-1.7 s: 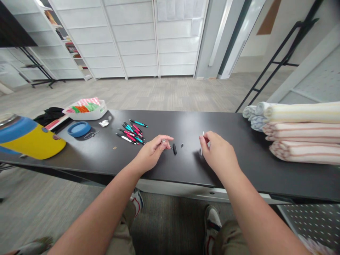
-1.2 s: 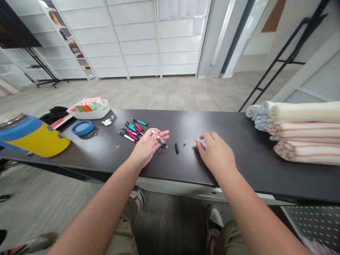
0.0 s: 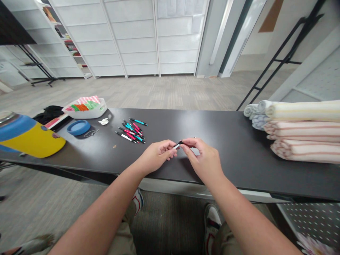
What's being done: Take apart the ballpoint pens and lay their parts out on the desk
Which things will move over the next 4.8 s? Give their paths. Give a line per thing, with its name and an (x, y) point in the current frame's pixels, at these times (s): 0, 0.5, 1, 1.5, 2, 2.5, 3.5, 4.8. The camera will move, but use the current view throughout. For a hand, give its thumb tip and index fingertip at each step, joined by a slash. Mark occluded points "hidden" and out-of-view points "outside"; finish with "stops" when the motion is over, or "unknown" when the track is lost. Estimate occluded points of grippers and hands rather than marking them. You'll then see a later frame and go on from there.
white pen barrel with black clip: (178, 145) (184, 140) (186, 139) (192, 135) (196, 134) (186, 139) (184, 140) (184, 142)
small white pen clicker piece: hidden hidden (159, 141) (165, 144) (171, 147) (177, 150) stops
left hand: (176, 151)/(178, 151) (176, 151)/(177, 149) (162, 142)/(163, 135) (177, 147)/(177, 141) (183, 150)/(185, 149) (181, 144)/(182, 142) (179, 143)/(179, 141) (175, 138)/(171, 154)
right hand: (183, 146)/(182, 143) (193, 137)/(196, 135) (195, 136)/(197, 134) (203, 133)/(205, 131) (207, 132)/(209, 131) (192, 139)/(193, 138) (192, 137)/(194, 133) (191, 140)/(191, 138)

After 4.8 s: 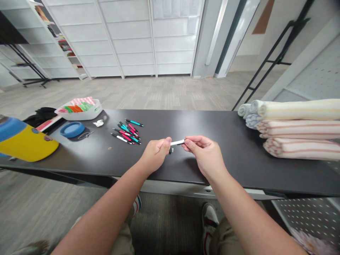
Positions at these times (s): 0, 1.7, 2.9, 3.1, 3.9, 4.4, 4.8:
white pen barrel with black clip: (179, 142) (179, 147) (185, 152) (185, 150) (175, 144) (174, 148) (173, 148)
left hand: (170, 139)/(166, 155) (177, 153)/(173, 153) (181, 154)/(185, 149) (181, 153)/(185, 149) (174, 148)/(173, 147) (172, 152)/(167, 154) (171, 151)/(165, 154)
right hand: (186, 141)/(186, 139) (180, 145)/(182, 155) (180, 143)/(176, 151) (180, 143)/(177, 152) (185, 140)/(185, 148) (180, 145)/(181, 150) (178, 148)/(178, 148)

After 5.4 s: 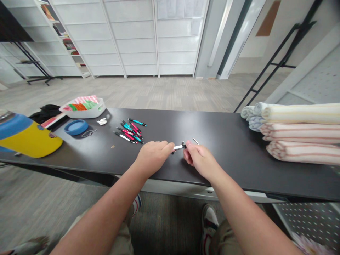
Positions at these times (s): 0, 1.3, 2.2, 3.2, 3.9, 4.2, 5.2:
white pen barrel with black clip: (178, 147) (173, 148) (176, 148) (165, 142) (162, 142) (160, 139) (160, 138)
left hand: (173, 151)/(168, 151) (174, 150)/(174, 152) (173, 151)/(178, 148) (162, 134)/(161, 135) (160, 133)/(155, 131) stops
right hand: (185, 142)/(186, 159) (182, 145)/(187, 156) (180, 153)/(178, 145) (173, 156)/(173, 152) (174, 157)/(173, 152) (173, 160)/(171, 143) (171, 160)/(166, 148)

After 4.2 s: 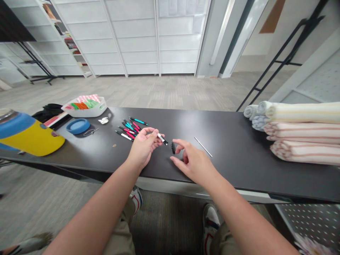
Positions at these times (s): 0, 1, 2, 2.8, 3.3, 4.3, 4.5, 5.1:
white pen barrel with black clip: (161, 138) (162, 137) (167, 139) (166, 140) (168, 141) (170, 144) stops
left hand: (160, 131)/(155, 131) (159, 132)/(157, 132) (170, 142)/(170, 134) (167, 136)/(167, 136) (170, 138)/(172, 141) (172, 140)/(173, 142) stops
right hand: (174, 159)/(173, 143) (173, 159)/(167, 147) (206, 148)/(207, 150) (175, 152)/(176, 159) (176, 153)/(177, 161) (180, 150)/(176, 160) (180, 150)/(175, 161) (179, 151)/(173, 162)

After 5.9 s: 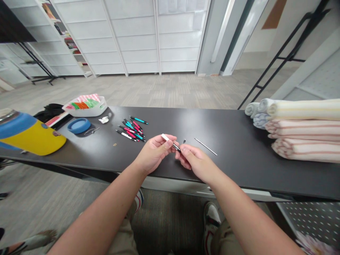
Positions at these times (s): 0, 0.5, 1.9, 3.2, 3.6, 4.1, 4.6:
left hand: (172, 141)/(175, 140) (170, 139)/(173, 139) (170, 139)/(173, 140) (166, 136)/(171, 138) stops
right hand: (180, 147)/(177, 158) (177, 151)/(177, 153) (178, 150)/(178, 151) (180, 145)/(173, 156) (174, 151)/(178, 153) (178, 147)/(176, 157) (176, 149)/(175, 154)

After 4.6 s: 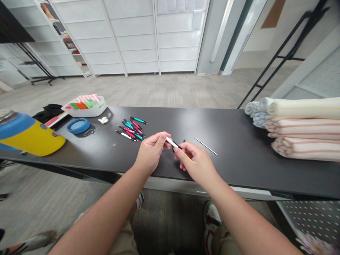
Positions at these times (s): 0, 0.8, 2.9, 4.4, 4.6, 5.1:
white pen barrel with black clip: (172, 143) (172, 144) (173, 143) (175, 142) (170, 150) (181, 157)
left hand: (166, 136)/(171, 137) (166, 135)/(171, 139) (166, 136)/(171, 137) (172, 141)/(177, 140) (172, 156)/(175, 148) (174, 160)/(172, 161)
right hand: (175, 149)/(175, 153) (174, 151)/(178, 159) (175, 151)/(173, 154) (182, 141)/(185, 155) (174, 150)/(178, 162) (175, 158)/(177, 165)

